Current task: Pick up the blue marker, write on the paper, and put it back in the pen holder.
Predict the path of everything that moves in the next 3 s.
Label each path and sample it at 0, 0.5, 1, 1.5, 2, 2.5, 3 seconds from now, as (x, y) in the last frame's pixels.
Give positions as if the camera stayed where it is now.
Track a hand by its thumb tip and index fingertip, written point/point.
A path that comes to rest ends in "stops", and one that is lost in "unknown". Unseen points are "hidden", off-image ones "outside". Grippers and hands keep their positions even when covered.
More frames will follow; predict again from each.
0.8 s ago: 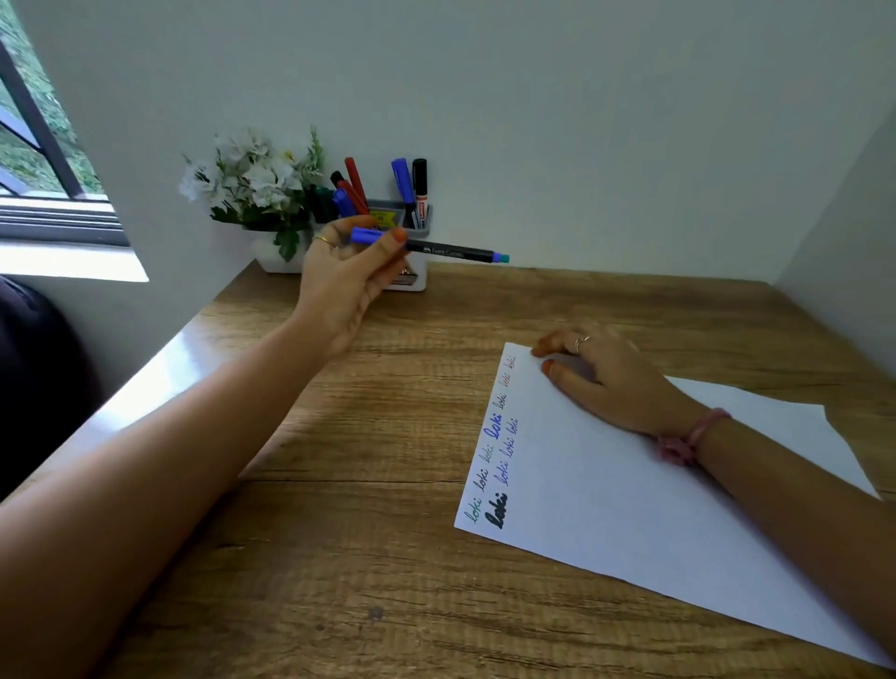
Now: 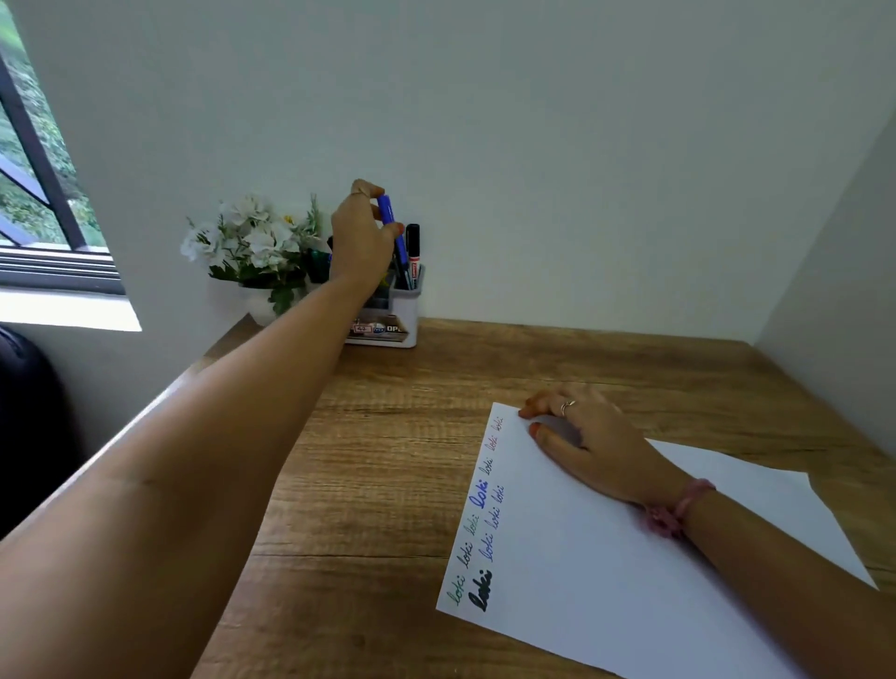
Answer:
blue-capped marker with black barrel: (398, 244) (406, 260) stops
left hand: (398, 222)/(379, 196) (385, 246)/(387, 220) (498, 359)/(516, 318) (471, 483)/(484, 444) (466, 470)/(471, 420) (460, 451)/(452, 411) (461, 443)/(452, 397)
right hand: (536, 422)/(516, 413) (536, 422)/(516, 413) (533, 427)/(519, 421) (538, 436)/(530, 406) (530, 468)/(537, 423) (532, 459)/(540, 434) (531, 461)/(537, 435)

